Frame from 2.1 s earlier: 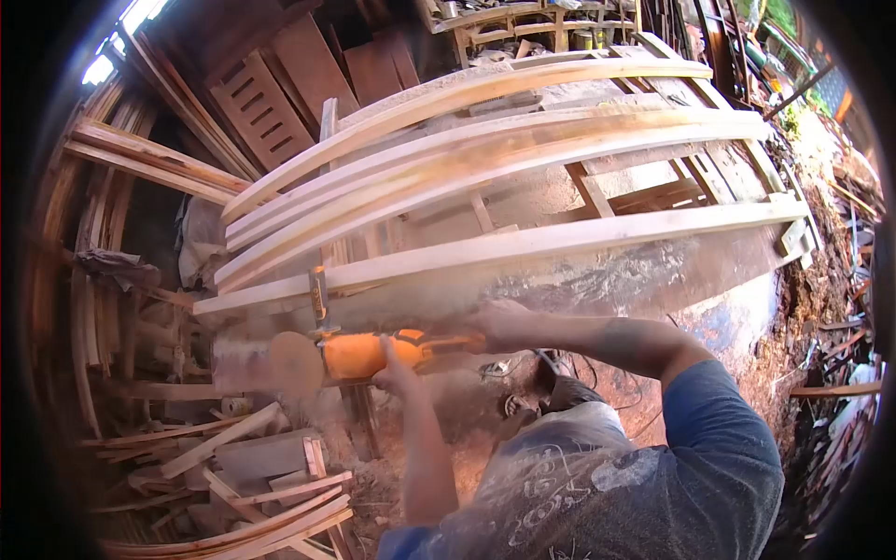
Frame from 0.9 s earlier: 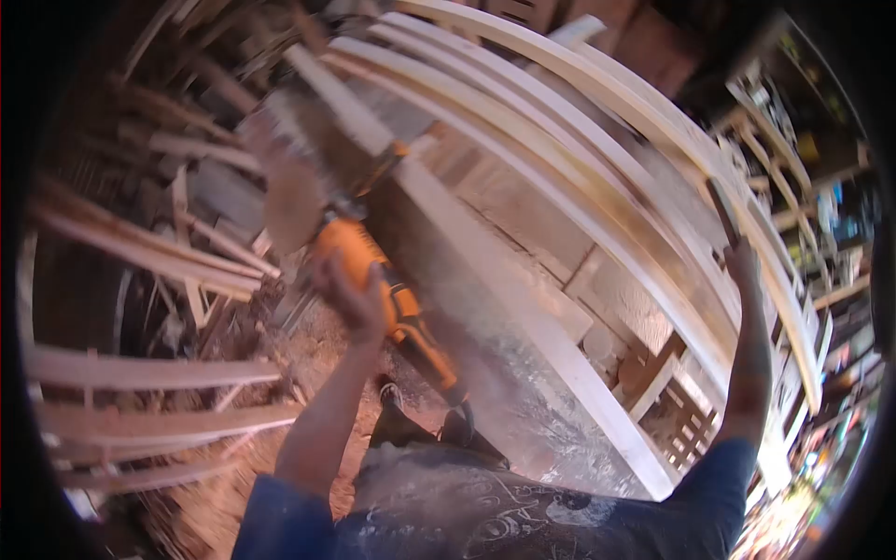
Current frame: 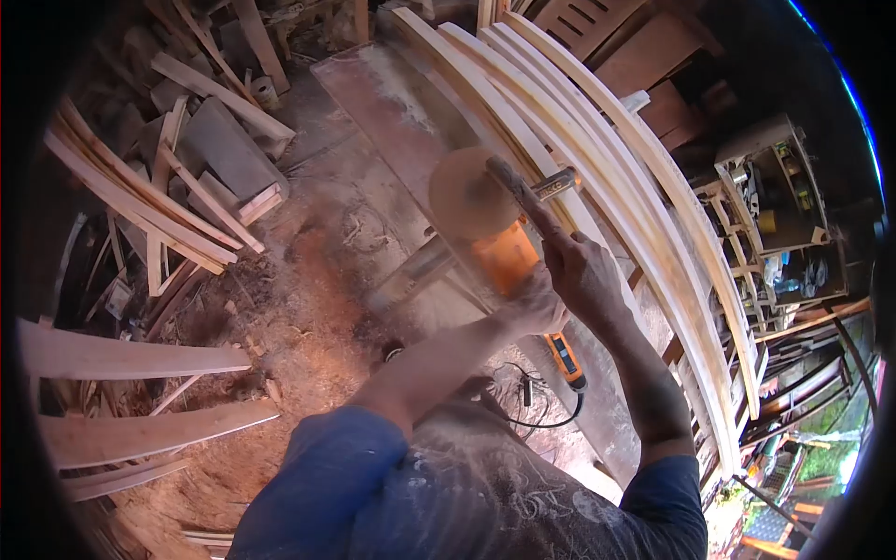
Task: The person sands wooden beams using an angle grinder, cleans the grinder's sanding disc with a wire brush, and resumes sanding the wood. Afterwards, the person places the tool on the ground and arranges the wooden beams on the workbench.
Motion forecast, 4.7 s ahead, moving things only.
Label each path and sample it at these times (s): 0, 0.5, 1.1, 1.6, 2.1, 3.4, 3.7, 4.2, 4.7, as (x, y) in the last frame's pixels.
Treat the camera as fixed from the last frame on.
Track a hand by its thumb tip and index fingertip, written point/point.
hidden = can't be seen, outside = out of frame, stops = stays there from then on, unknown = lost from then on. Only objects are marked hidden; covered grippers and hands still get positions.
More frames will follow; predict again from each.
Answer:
orange angle grinder with sanding disc: (514, 269) (517, 269) (519, 249) (515, 266) (529, 275) (524, 298) stops
wooden-handled wire brush: (529, 204) (523, 216) (450, 213) (567, 244) (582, 322) (466, 162) (526, 126) (514, 111) (521, 109)
left hand: (572, 303)/(582, 277) (573, 307)/(580, 287) (572, 313)/(576, 298) (573, 314)/(574, 304) (543, 140)/(538, 134) (575, 177)/(576, 182) stops
right hand: (554, 247)/(545, 206) (544, 263)/(540, 219) (484, 267)/(473, 225) (574, 300)/(598, 263) (566, 369)/(586, 343) (425, 253)/(465, 224) (490, 204)/(533, 177) (480, 186)/(518, 161) (489, 179)/(529, 156)

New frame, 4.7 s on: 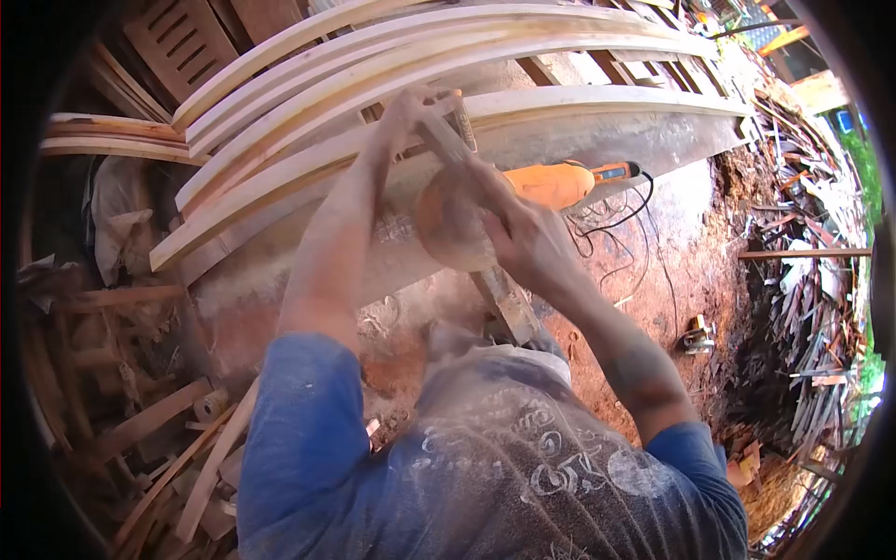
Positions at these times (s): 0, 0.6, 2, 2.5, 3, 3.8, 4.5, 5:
orange angle grinder with sanding disc: (546, 186) (548, 187) (561, 180) (569, 181) (556, 184) (571, 179) (552, 187) (560, 184)
wooden-handled wire brush: (455, 154) (498, 186) (490, 158) (421, 142) (388, 156) (493, 143) (551, 242) (518, 188)
left hand: (458, 97)/(457, 97) (458, 103)/(450, 97) (463, 224)/(434, 206) (473, 236)/(441, 213) (477, 244)/(442, 210) (472, 209)/(436, 182) (460, 201)/(424, 185) (464, 206)/(426, 186)
right hand: (491, 212)/(479, 156) (529, 253)/(522, 200) (522, 204)/(502, 153) (459, 177)/(429, 127) (436, 185)/(402, 140) (519, 192)/(506, 138) (565, 280)/(559, 234) (539, 232)/(526, 182)

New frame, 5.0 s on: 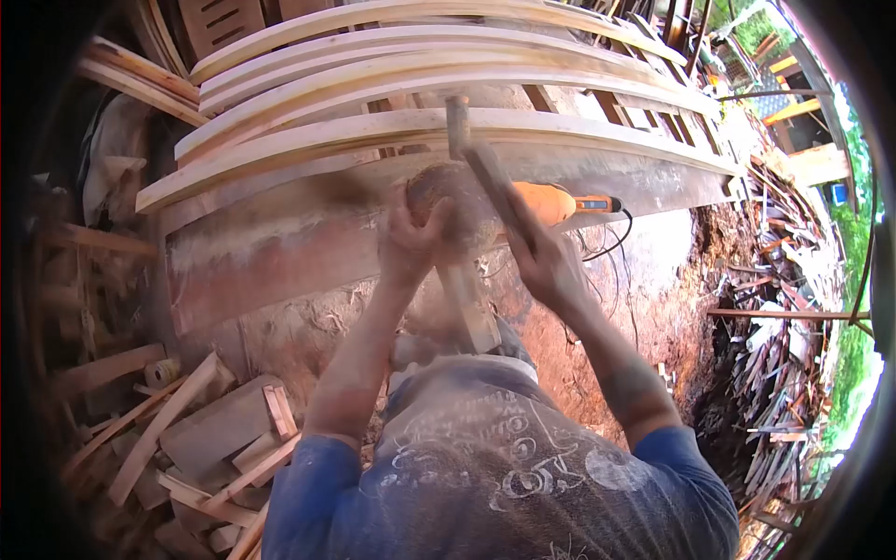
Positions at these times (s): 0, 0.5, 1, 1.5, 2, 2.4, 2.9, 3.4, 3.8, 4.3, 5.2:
orange angle grinder with sanding disc: (542, 203) (563, 206) (549, 210) (546, 207) (530, 206) (558, 209) (545, 215) (528, 203) (539, 204) (559, 204) (541, 197)
wooden-handled wire brush: (501, 190) (473, 145) (427, 151) (475, 166) (544, 256) (481, 148) (513, 208) (485, 201) (521, 230) (462, 125) (487, 165)
left hand: (447, 201)/(415, 176) (435, 202)/(407, 180) (440, 234)/(413, 200) (442, 194)/(416, 166) (435, 193)/(415, 170) (425, 199)/(405, 179) (433, 215)/(412, 204) (427, 179)/(414, 177) (415, 204)/(412, 205) (420, 187)/(412, 184) (430, 172)/(416, 167)
right hand: (514, 236)/(510, 186) (490, 189)/(485, 140) (446, 186)/(438, 137) (488, 210)/(485, 161) (548, 299)/(553, 255) (491, 186)/(494, 137) (519, 247)/(528, 198) (496, 245)/(493, 191) (529, 270)/(533, 219) (476, 160)/(475, 110) (509, 210)/(498, 168)

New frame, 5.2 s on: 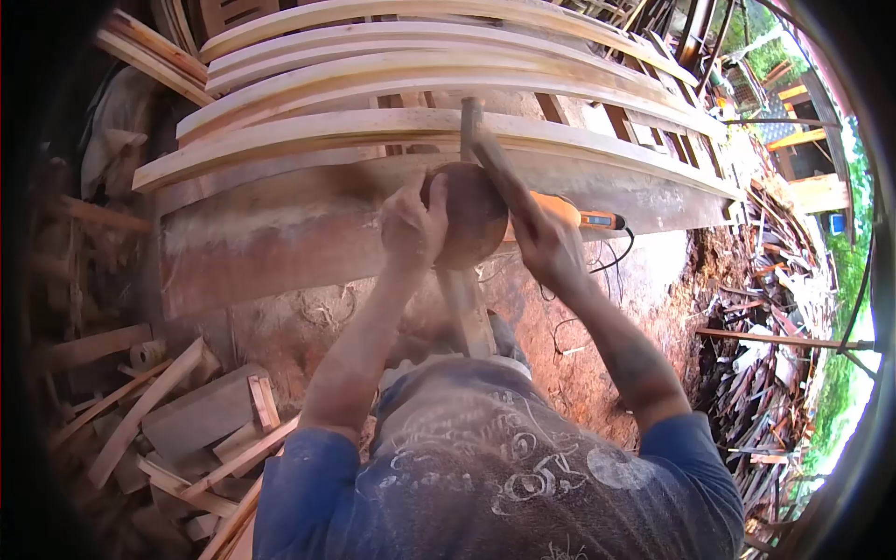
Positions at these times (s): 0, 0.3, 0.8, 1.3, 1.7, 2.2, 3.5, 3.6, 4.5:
orange angle grinder with sanding disc: (553, 211) (545, 222) (538, 212) (534, 216) (558, 219) (565, 218) (556, 227) (553, 224) (511, 217)
wooden-handled wire brush: (501, 174) (502, 134) (506, 235) (519, 272) (515, 170) (477, 127) (464, 148) (487, 169) (465, 192)
left hand: (442, 176)/(428, 169) (434, 184)/(424, 183) (437, 174)/(429, 164) (436, 177)/(436, 162) (424, 184)/(422, 170) (426, 178)/(426, 176) (423, 205)/(410, 200) (420, 190)/(406, 183) (404, 188)/(410, 186)
right hand: (519, 222)/(513, 178) (510, 179)/(511, 128) (510, 273)/(514, 223) (522, 298)/(526, 248) (514, 210)/(523, 156) (491, 165)/(495, 123) (478, 193)/(475, 139) (494, 214)/(501, 157) (488, 220)/(464, 175)

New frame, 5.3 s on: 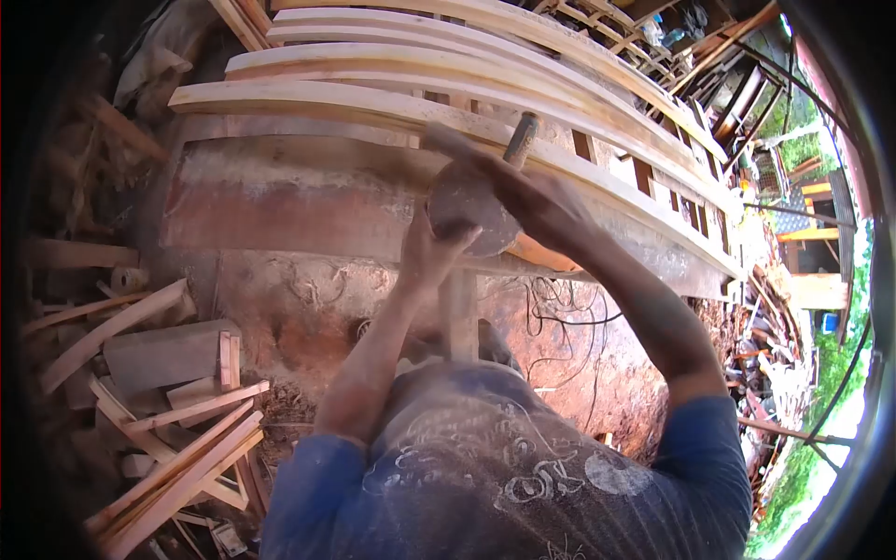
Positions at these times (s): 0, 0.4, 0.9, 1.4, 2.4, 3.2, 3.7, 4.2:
orange angle grinder with sanding disc: (540, 251) (545, 246) (528, 251) (560, 246) (544, 248) (536, 246) (565, 248) (551, 243)
wooden-handled wire brush: (473, 155) (441, 153) (431, 153) (549, 250) (491, 128) (543, 203) (493, 146) (514, 217)
left hand: (478, 229)/(444, 195) (470, 226)/(440, 191) (470, 225)/(442, 197) (483, 190)/(455, 173) (482, 189)/(465, 168) (454, 190)/(446, 182) (441, 174)/(437, 184) (462, 183)/(448, 173)
right hand: (499, 193)/(477, 148) (485, 181)/(446, 142) (459, 187)/(429, 144) (553, 290)/(564, 242) (504, 163)/(495, 114) (541, 244)/(558, 197) (494, 188)/(505, 139) (512, 257)/(524, 207)

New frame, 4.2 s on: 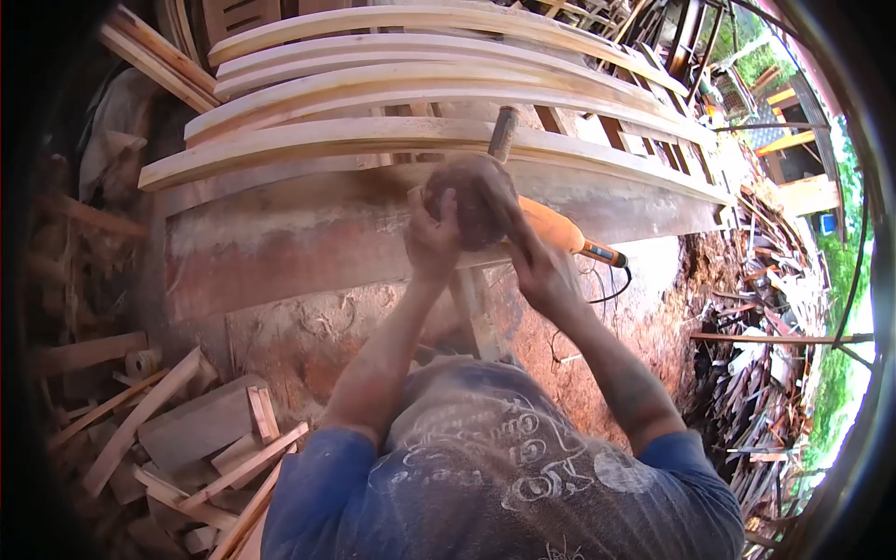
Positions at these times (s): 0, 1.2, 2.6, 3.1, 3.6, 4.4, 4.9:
orange angle grinder with sanding disc: (547, 225) (556, 230) (545, 233) (541, 231) (556, 223) (562, 220) (569, 233)
wooden-handled wire brush: (507, 210) (425, 153) (497, 210) (657, 228) (604, 78) hidden hidden
left hand: (450, 190)/(434, 184) (438, 196)/(432, 191) (424, 178)/(429, 178) (427, 172)/(417, 175) (513, 185)/(490, 153) (542, 171)/(527, 137) (521, 134)/(499, 120)
right hand: (515, 248)/(514, 199) (451, 188)/(428, 142) (508, 250)/(502, 201) (653, 245)/(667, 224) (601, 79)/(600, 73) (614, 279)/(599, 280) (610, 266)/(597, 272)

